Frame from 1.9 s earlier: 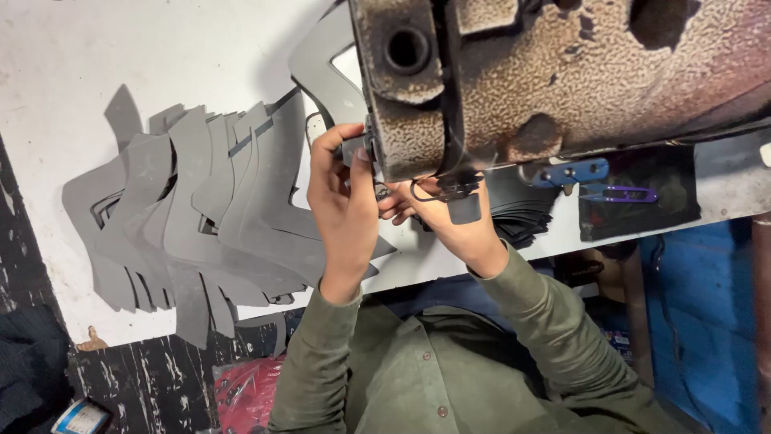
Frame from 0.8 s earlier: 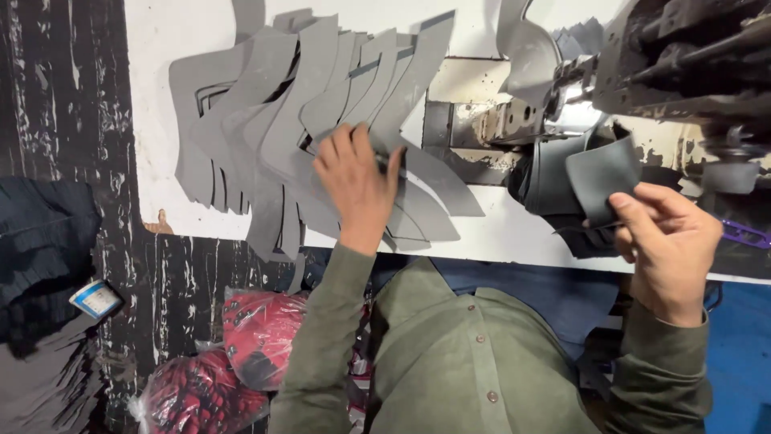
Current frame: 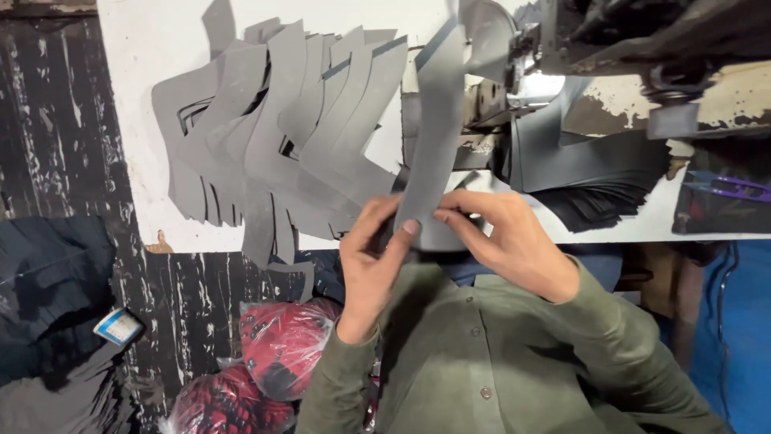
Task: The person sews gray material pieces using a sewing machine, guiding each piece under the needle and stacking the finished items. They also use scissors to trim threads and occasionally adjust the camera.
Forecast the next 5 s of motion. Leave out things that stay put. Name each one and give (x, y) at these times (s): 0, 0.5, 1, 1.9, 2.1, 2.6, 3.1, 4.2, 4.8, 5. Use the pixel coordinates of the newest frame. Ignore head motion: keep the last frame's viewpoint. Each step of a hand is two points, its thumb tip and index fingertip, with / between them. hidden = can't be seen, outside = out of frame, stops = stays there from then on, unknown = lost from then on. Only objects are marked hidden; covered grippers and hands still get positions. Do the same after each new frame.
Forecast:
gray curved piece: (431, 169) (478, 217) (483, 215) (474, 184) (464, 185) (461, 181) (473, 126) (469, 122) (455, 132) (452, 87)
black curved piece: (464, 223) (442, 125) (459, 205) (453, 141) (451, 124) (453, 109) (460, 168) hidden (450, 120) (445, 130)
left hand: (409, 220)/(409, 197) (464, 156)/(487, 137) (466, 140)/(482, 125) (491, 116)/(494, 92) (493, 97)/(492, 74) (494, 103)/(484, 65) (495, 155)/(480, 109) (487, 61)/(488, 20) (479, 109)/(475, 67) (476, 118)/(474, 78)
right hand: (449, 214)/(441, 201) (499, 273)/(496, 261) (507, 266)/(504, 268) (459, 238)/(465, 240) (463, 230)/(461, 234) (479, 212)/(477, 206) (518, 162)/(510, 153) (506, 143)/(516, 146) (498, 151)/(493, 149) (494, 155)/(484, 157)

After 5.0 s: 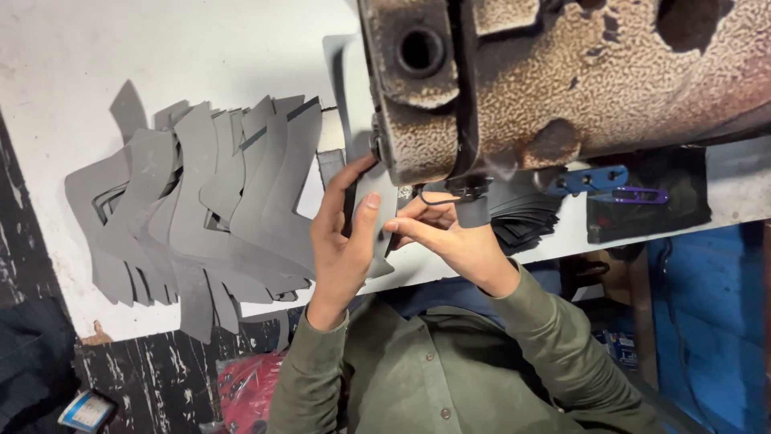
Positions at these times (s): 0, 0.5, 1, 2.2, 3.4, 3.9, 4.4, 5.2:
gray curved piece: (365, 151) (333, 70) (354, 72) (354, 72) (354, 72) hidden hidden hidden
black curved piece: (349, 211) (321, 94) hidden hidden hidden hidden hidden hidden
gray curved piece: (277, 199) (277, 199) (277, 199) (364, 261) (393, 248) (379, 249) (382, 202) (387, 189)
black curved piece: hidden hidden (457, 201) (358, 307) (363, 216) (352, 199) (344, 163) (357, 211)
left hand: (372, 198)/(365, 161) (377, 161)/(374, 138) (347, 156)/(332, 122) (346, 297)/(338, 279) (391, 204)/(391, 178) (392, 188)/(373, 160) (387, 208)/(368, 173) (382, 197)/(361, 166)
right hand: (399, 224)/(393, 225) (406, 190)/(398, 183) (450, 208)/(487, 196) (362, 301)/(346, 294) (388, 299)/(397, 297) (393, 282)/(394, 277) (413, 256)/(409, 248) (474, 195)/(448, 178)

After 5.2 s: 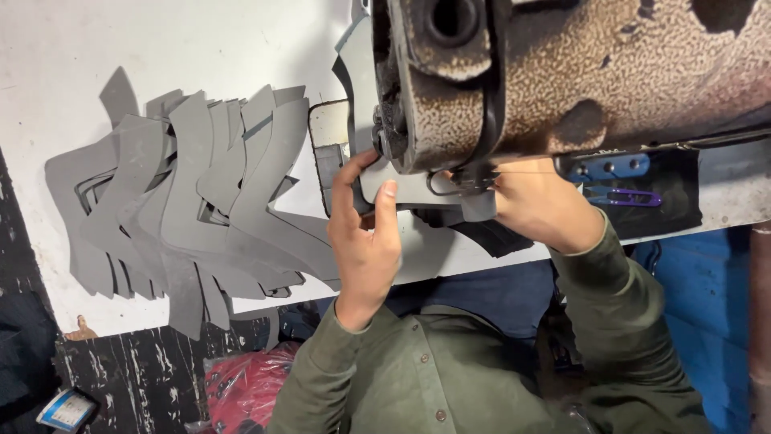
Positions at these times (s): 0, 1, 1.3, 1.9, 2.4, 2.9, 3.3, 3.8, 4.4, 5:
gray curved piece: (392, 178) (370, 150) (367, 140) (326, 46) (367, 76) stops
black curved piece: (361, 199) (353, 190) (350, 210) (318, 77) hidden hidden hidden hidden hidden hidden
gray curved piece: hidden hidden hidden hidden hidden (181, 204) (370, 254) (417, 260) (415, 318) (396, 257)
black curved piece: hidden hidden hidden hidden (480, 192) (436, 223) (341, 258) (386, 279) (396, 325) (370, 222)
left hand: (388, 184)/(367, 152) (377, 175)/(366, 137) (377, 200)/(366, 156) (377, 145)/(377, 128) (318, 167)/(309, 152) (210, 233)/(193, 222) (311, 279)/(318, 278) (400, 313)/(400, 300) (396, 271)/(416, 242) (399, 218)/(397, 186)
right hand: (479, 186)/(453, 169) (401, 216)/(395, 217) (405, 212)/(396, 213) (418, 180)/(410, 166) (519, 179)/(514, 169) (456, 229)/(452, 233) (350, 309)/(345, 294) (418, 313)/(408, 299) (443, 355)/(444, 351) (389, 305)/(393, 303)

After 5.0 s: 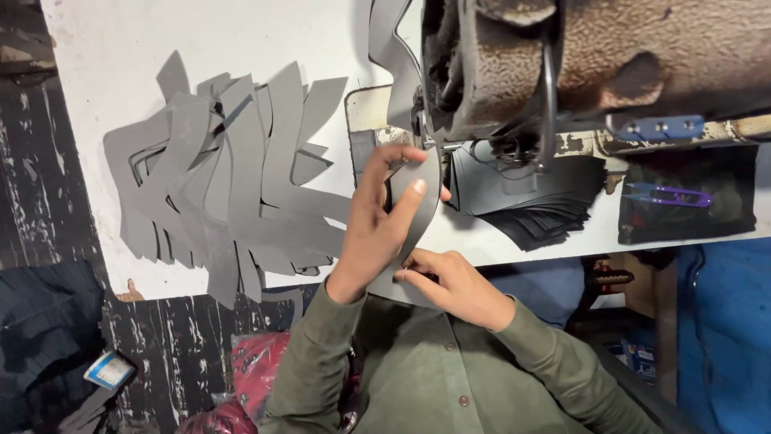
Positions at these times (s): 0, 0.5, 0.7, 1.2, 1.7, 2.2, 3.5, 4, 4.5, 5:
gray curved piece: (412, 229) (400, 212) (395, 206) (411, 204) (414, 138) (414, 145) (395, 91) (364, 25) (357, 28) (358, 30)
black curved piece: (389, 193) (379, 158) (374, 140) (384, 148) (403, 213) (388, 168) (375, 162) (357, 58) (348, 57) (347, 56)
left hand: (419, 187)/(419, 155) (412, 153)/(405, 128) (410, 136)/(400, 114) (417, 143)/(405, 114) (431, 201)/(410, 159) (417, 147)/(397, 113) (402, 156)/(396, 121) (405, 101)/(403, 81) (405, 96)/(405, 79) (406, 115)/(407, 89)
right hand: (402, 279)/(406, 278) (400, 259)/(397, 259) (404, 247)/(401, 245) (432, 235)/(427, 231) (452, 182)/(449, 174) (531, 177)/(521, 162) (429, 167)/(421, 163) (442, 151)/(432, 143) (706, 176)/(685, 166) outside

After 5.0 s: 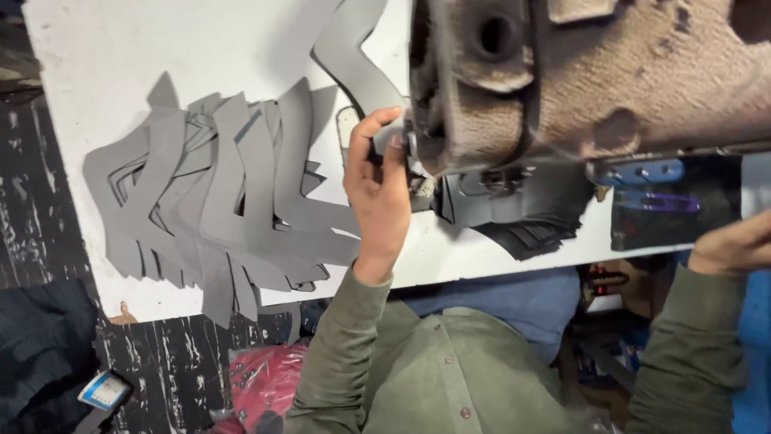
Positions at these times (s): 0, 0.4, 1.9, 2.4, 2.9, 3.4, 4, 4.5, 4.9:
gray curved piece: (347, 60) (365, 55) (390, 136) (405, 186) (403, 178) (393, 177) (374, 101) (342, 50) (367, 47)
black curved piece: (337, 84) (364, 100) (417, 242) (421, 251) (418, 246) (416, 232) (371, 166) (350, 82) hidden
left hand: (397, 139)/(397, 114) (404, 159)/(398, 123) (404, 178)/(394, 139) (411, 194)/(398, 153) (406, 190)/(396, 151) (402, 184)/(390, 142) (397, 164)/(392, 136) (393, 116)/(392, 94) (386, 123)/(386, 98)
right hand: outside/(766, 205) outside outside/(766, 198) outside outside (443, 184)/(434, 171) (428, 170)/(421, 167) (445, 173)/(433, 168) (604, 203)/(597, 193)

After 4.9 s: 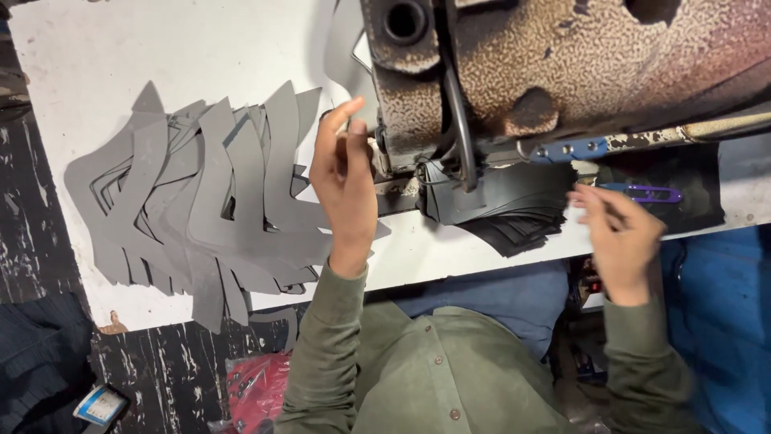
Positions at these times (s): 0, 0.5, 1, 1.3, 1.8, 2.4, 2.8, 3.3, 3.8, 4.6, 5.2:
purple thread snips: (644, 194) (641, 199) (456, 274) (327, 214) (318, 224) (338, 214) (323, 224) (343, 198) (276, 182) (356, 239) (420, 335)
left hand: (360, 128)/(359, 104) (373, 112)/(383, 91) (459, 274)/(448, 240) (364, 217)/(341, 181) (353, 218)/(342, 183) (367, 207)/(350, 174) (357, 208)/(343, 186) (371, 174)/(362, 163) (325, 160)/(340, 156) (376, 223)/(376, 228) (433, 318)/(437, 312)
right hand: (587, 197)/(580, 187) (634, 212)/(640, 198) (487, 257)/(484, 245) (468, 253)/(453, 248) (467, 256)/(447, 255) (477, 280)/(460, 289) (479, 283)/(463, 292) (449, 305)/(437, 301) (399, 431)/(404, 185) (406, 238)/(398, 200) (574, 330)/(570, 336)

